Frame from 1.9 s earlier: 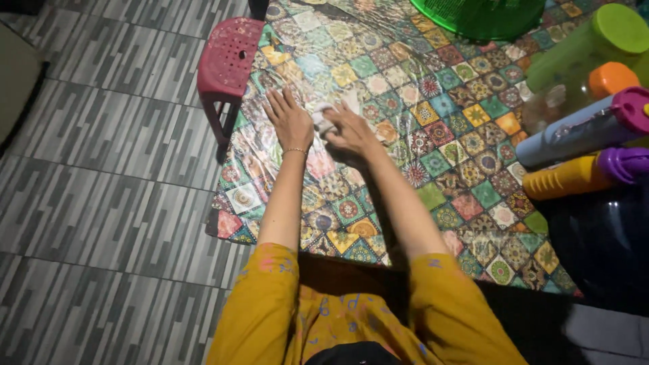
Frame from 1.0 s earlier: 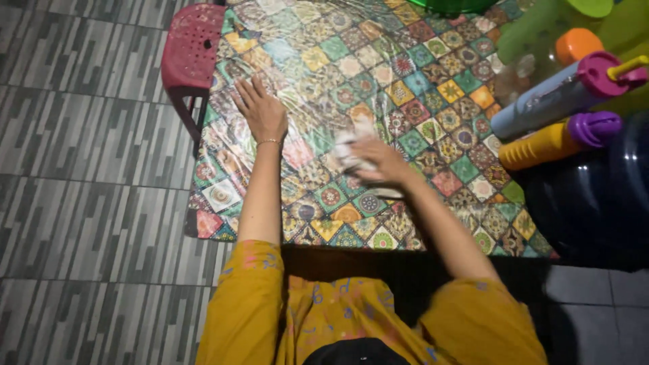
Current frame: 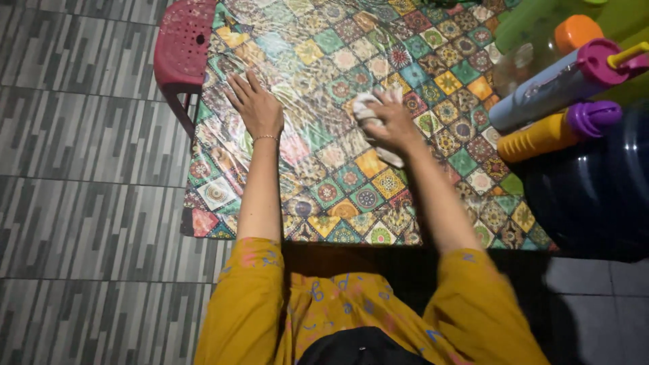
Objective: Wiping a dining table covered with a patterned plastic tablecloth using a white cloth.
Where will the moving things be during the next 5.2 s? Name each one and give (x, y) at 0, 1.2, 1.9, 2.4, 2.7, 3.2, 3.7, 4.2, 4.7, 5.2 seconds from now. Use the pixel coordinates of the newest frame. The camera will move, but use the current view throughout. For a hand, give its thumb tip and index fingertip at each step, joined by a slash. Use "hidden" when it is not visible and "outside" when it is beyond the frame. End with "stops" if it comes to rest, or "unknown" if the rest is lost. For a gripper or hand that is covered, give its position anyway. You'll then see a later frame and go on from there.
white wiping cloth: (377, 114) (344, 167) (371, 146) (367, 143) (364, 166) (360, 163) (360, 162) (396, 182) (343, 195) (357, 185)
left hand: (266, 92)/(245, 70) (312, 114)/(303, 91) (314, 115)/(303, 91) (314, 112)/(299, 87) (314, 113)/(299, 88) (313, 113)/(300, 87) (314, 113)/(300, 89) (317, 114)/(303, 89) stops
right hand: (362, 127)/(357, 107) (339, 183)/(334, 160) (354, 154)/(359, 134) (349, 146)/(351, 132) (348, 179)/(354, 156) (340, 172)/(356, 147) (338, 171)/(356, 145) (377, 184)/(389, 163) (327, 201)/(333, 185) (342, 189)/(342, 172)

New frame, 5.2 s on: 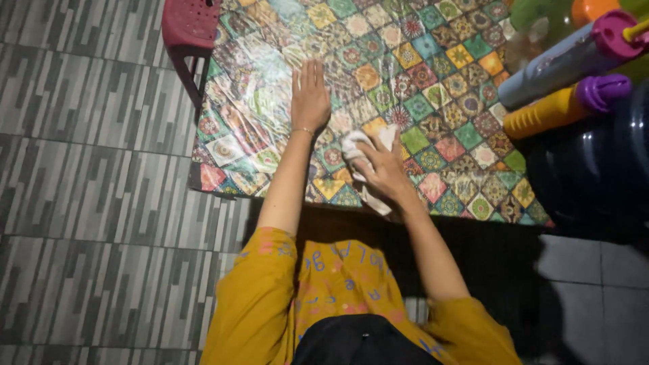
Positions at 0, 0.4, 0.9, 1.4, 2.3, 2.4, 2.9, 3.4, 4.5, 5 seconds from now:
white wiping cloth: (368, 155) (363, 155) (382, 158) (364, 126) (400, 123) (384, 133) (408, 121) (451, 109) (483, 58) (491, 41)
left hand: (327, 89)/(317, 59) (330, 87)/(313, 59) (330, 89)/(315, 60) (329, 87)/(317, 60) (330, 88)/(320, 63) (331, 89)/(321, 63) (332, 88)/(325, 66) (332, 87)/(325, 65) (340, 82)/(333, 58) (343, 80)/(335, 56)
right hand: (353, 158)/(354, 142) (347, 159)/(345, 148) (369, 164)/(373, 147) (357, 130)/(367, 115) (374, 127)/(384, 108) (366, 154)/(359, 138) (390, 135)/(388, 120) (433, 110)/(439, 98) (463, 55)/(474, 40) (475, 42)/(485, 23)

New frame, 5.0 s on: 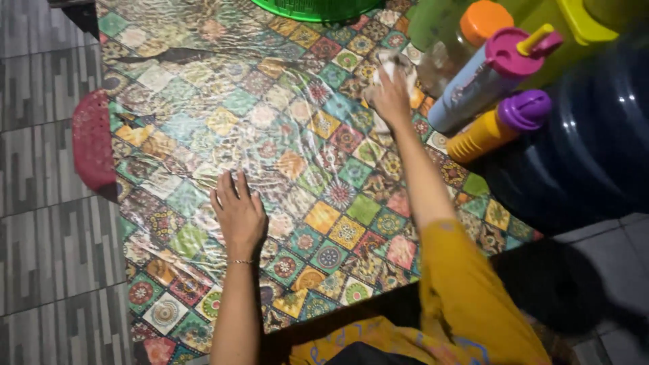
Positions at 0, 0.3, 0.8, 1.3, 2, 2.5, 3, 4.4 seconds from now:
white wiping cloth: (392, 81) (355, 98) (324, 54) (311, 36) (273, 91) (187, 109) (161, 82) (158, 83)
left hand: (257, 193)/(238, 172) (256, 191)/(239, 171) (254, 192)/(238, 171) (254, 191)/(235, 171) (255, 190)/(235, 170) (251, 190)/(233, 171) (253, 189)/(232, 170) (249, 182)/(229, 164)
right hand: (378, 88)/(379, 66) (345, 106)/(341, 99) (321, 60)/(318, 51) (291, 48)/(293, 37) (267, 104)/(255, 90) (203, 127)/(179, 106) (172, 97)/(157, 78) (175, 99)/(153, 86)

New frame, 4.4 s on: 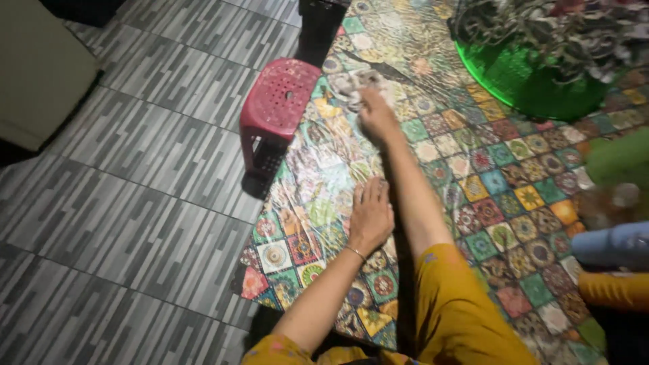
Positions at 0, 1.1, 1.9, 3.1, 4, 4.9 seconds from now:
white wiping cloth: (365, 91) (408, 187) (359, 238) (359, 240) (314, 274) (490, 290)
left hand: (390, 206)/(383, 182) (316, 189)/(300, 169) (310, 181)/(296, 159) (307, 182)/(295, 160) (275, 207)/(267, 196) (368, 240)/(362, 211)
right hand: (367, 109)/(359, 91) (400, 201)/(394, 185) (366, 258)/(355, 238) (342, 259)/(341, 240) (314, 292)/(301, 279) (478, 288)/(485, 281)

